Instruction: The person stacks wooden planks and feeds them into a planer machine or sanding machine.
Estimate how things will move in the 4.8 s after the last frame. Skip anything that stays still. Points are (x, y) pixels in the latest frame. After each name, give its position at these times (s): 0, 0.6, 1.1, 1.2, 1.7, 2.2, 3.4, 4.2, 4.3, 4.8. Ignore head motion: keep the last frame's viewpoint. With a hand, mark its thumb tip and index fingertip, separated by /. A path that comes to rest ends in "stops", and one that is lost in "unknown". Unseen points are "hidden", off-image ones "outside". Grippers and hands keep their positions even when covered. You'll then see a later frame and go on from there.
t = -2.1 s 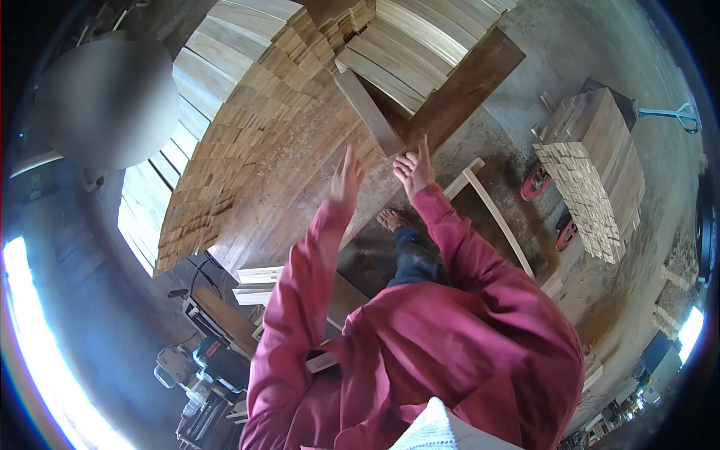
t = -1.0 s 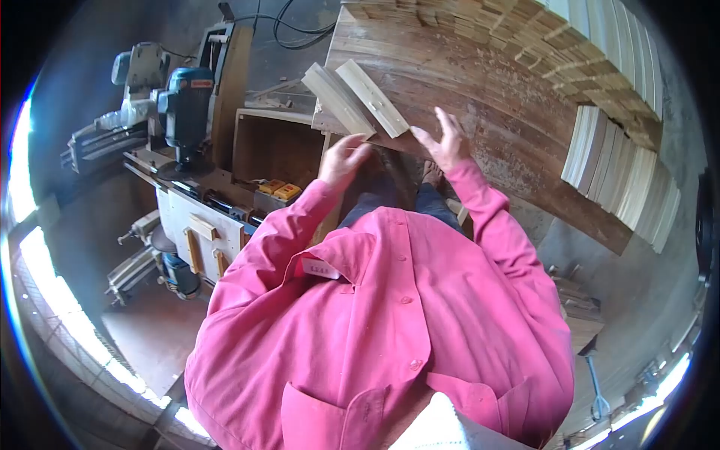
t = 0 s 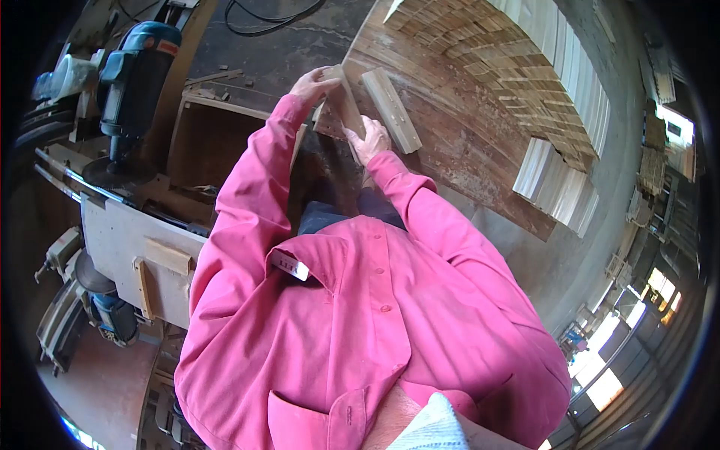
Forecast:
bundle of short wooden slats: (347, 110) (315, 161) (211, 273) (181, 300) (175, 299) (175, 288) stops
bundle of short wooden slats: (390, 110) (390, 110) (390, 110) (390, 110) (390, 110) (390, 110) (335, 93) (151, 298) (152, 294) (156, 289)
left hand: (340, 81)/(334, 68) (302, 169)/(284, 137) (215, 318)/(186, 311) (200, 342)/(181, 338) (176, 350)/(169, 330) (175, 325)/(167, 318) (188, 341)/(179, 339) (154, 332)/(151, 312) (154, 325)/(152, 305) (152, 324)/(149, 302)
right hand: (345, 129)/(365, 115) (341, 193)/(336, 162) (238, 269)/(211, 259) (203, 295)/(176, 291) (184, 311)/(163, 300) (202, 332)/(168, 323) (339, 109)/(348, 91) (158, 293)/(142, 282) stops

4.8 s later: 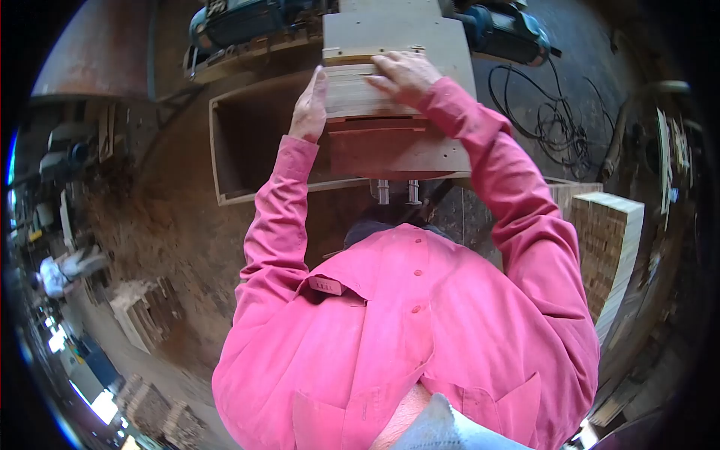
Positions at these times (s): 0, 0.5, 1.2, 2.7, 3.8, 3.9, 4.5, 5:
bundle of short wooden slats: (377, 105) (390, 105) (384, 102) (375, 98) (381, 102) (376, 102) (379, 78) (370, 4)
bundle of short wooden slats: (374, 80) (393, 84) (382, 81) (377, 79) (383, 85) (378, 84) (378, 61) outside
sliding saw table with wooden fences: (394, 79) (394, 79) (394, 79) (394, 79) (392, 75) (392, 72) (392, 50) outside
left hand: (315, 75)/(320, 68) (318, 89)/(321, 86) (330, 96)/(323, 96) (323, 83)/(311, 77) (306, 233)/(286, 224) (313, 254)/(298, 248) (336, 264)/(323, 260) (341, 269)/(327, 271)
right hand: (368, 80)/(377, 59) (361, 90)/(378, 59) (369, 89)/(384, 57) (370, 115)/(385, 62) (372, 132)/(383, 64) (372, 131)/(383, 66) (370, 107)/(382, 44) (363, 22)/outside

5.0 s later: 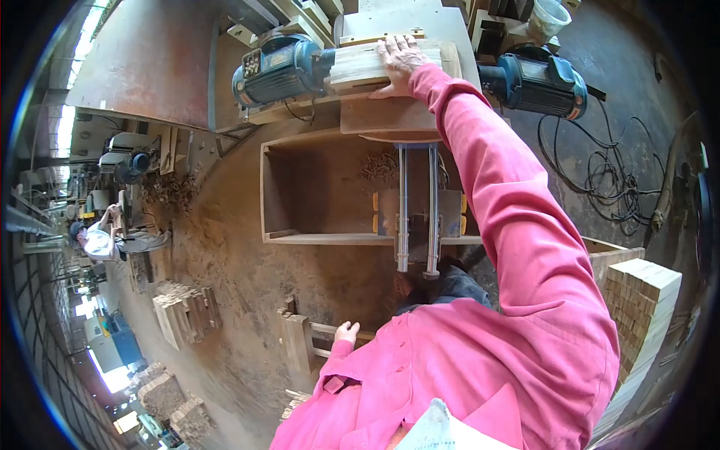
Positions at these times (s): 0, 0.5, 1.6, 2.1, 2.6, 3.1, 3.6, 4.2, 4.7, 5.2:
bundle of short wooden slats: (382, 72) (381, 30) (387, 115) (384, 155) (494, 301) (507, 369) (526, 403) (529, 410) (548, 399) (548, 399)
bundle of short wooden slats: (382, 56) (381, 18) (384, 96) (379, 133) (506, 299) (511, 370) (525, 404) (527, 412) (547, 403) (547, 403)
sliding saw table with wooden fences: (405, 56) (399, 18) (406, 89) (405, 153) stops
left hand: (359, 322)/(348, 321) (363, 331)/(350, 331) (358, 309)/(349, 303) (335, 305)/(328, 295) (399, 345)/(415, 325) (511, 368)/(510, 364) (537, 415)/(532, 406) (543, 410)/(546, 404) (525, 407)/(528, 410) (447, 408)/(448, 400)
right hand: (375, 94)/(384, 40) (374, 52)/(380, 10) (376, 146)/(385, 80) (387, 187)/(385, 129) (479, 348)/(509, 312) (506, 403)/(504, 386) (512, 429)/(507, 413) (530, 417)/(525, 410) (451, 418)/(449, 413) (336, 335)/(337, 325)

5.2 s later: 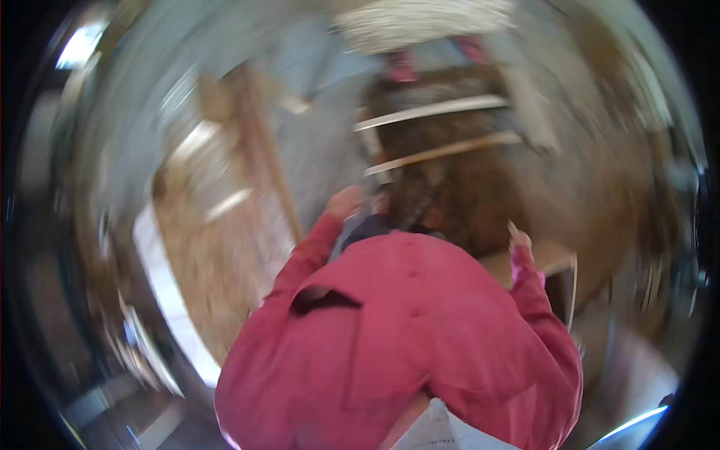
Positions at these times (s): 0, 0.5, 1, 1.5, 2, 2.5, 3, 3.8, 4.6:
bundle of long wooden planks: (526, 107) (526, 107) (526, 107) (526, 107) (522, 111) (526, 123) (600, 208) (593, 402) (501, 395)
left hand: (354, 189)/(356, 186) (407, 172)/(397, 168) (480, 175)/(469, 164) (526, 122)/(513, 126) (523, 104)/(518, 109) (528, 123)/(523, 125) (580, 212)/(594, 203) (574, 393)/(567, 396) (551, 391)/(545, 379)
right hand: (509, 221)/(509, 234) (523, 296)/(535, 300) (530, 262)/(541, 264) (521, 251)/(516, 261) (493, 246)/(481, 259) (487, 247)/(474, 255) (491, 279)/(484, 287) (556, 381)/(548, 413) (495, 399)/(493, 420)

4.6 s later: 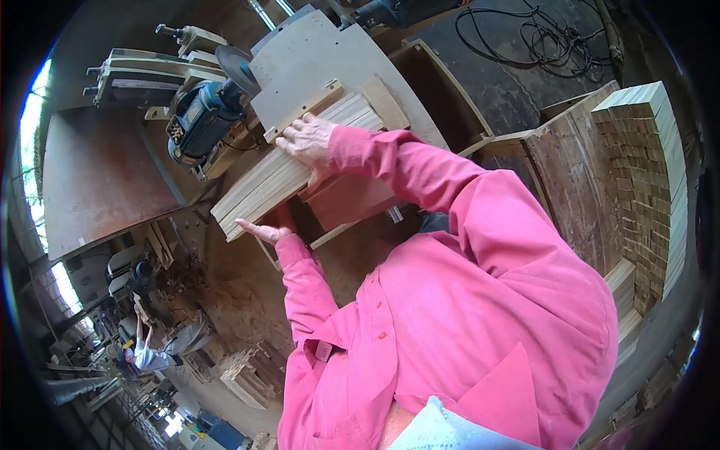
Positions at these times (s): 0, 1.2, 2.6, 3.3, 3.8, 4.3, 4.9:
bundle of long wooden planks: (295, 166) (298, 167) (244, 64) (244, 45) (273, 66) (316, 119) (566, 132)
bundle of sawn wooden slats: hidden hidden hidden (211, 118) (316, 278) (306, 284) (311, 295)
sliding saw table with wooden fences: (332, 107) (332, 107) (279, 50) (269, 43) (297, 51) (326, 92) (347, 128)
left hand: (235, 222)/(246, 205) (234, 212)/(206, 209) (219, 117)/(200, 87) (230, 133)/(193, 122) (324, 273)/(304, 273) (316, 283)/(289, 276) (327, 291)/(289, 287)
right hand: (315, 188)/(283, 139) (333, 183)/(296, 130) (263, 74)/(243, 37) (247, 69)/(229, 33) (288, 86)/(264, 41) (317, 162)/(284, 112) (544, 134)/(572, 124)

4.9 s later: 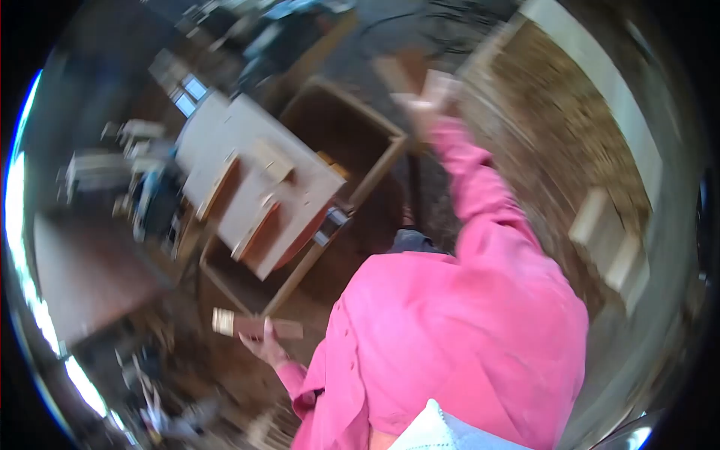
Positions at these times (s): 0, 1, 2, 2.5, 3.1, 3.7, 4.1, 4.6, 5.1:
bundle of long wooden planks: (419, 90) (513, 118) stops
bundle of sawn wooden slats: (257, 326) (234, 193) (233, 211) (233, 213) (214, 199) (179, 143) (168, 126) (167, 129) hidden
sliding saw table with wooden fences: (253, 180) (253, 180) (253, 180) (253, 180) (234, 167) (196, 126) (186, 113) (184, 115) hidden
left hand: (267, 320)/(238, 323) (239, 218)/(202, 198) (200, 236)/(208, 223) (195, 245)/(206, 227) (201, 236)/(205, 228) (262, 275)/(257, 279) (337, 335)/(335, 348) (371, 338)/(371, 346) (387, 347)/(387, 356)
right hand: (396, 106)/(428, 80) (261, 209)/(232, 160) (251, 235)/(214, 196) (251, 237)/(217, 199) (231, 222)/(199, 185) (190, 166)/(168, 133) (177, 151)/(159, 121) (174, 152)/(157, 120) unknown

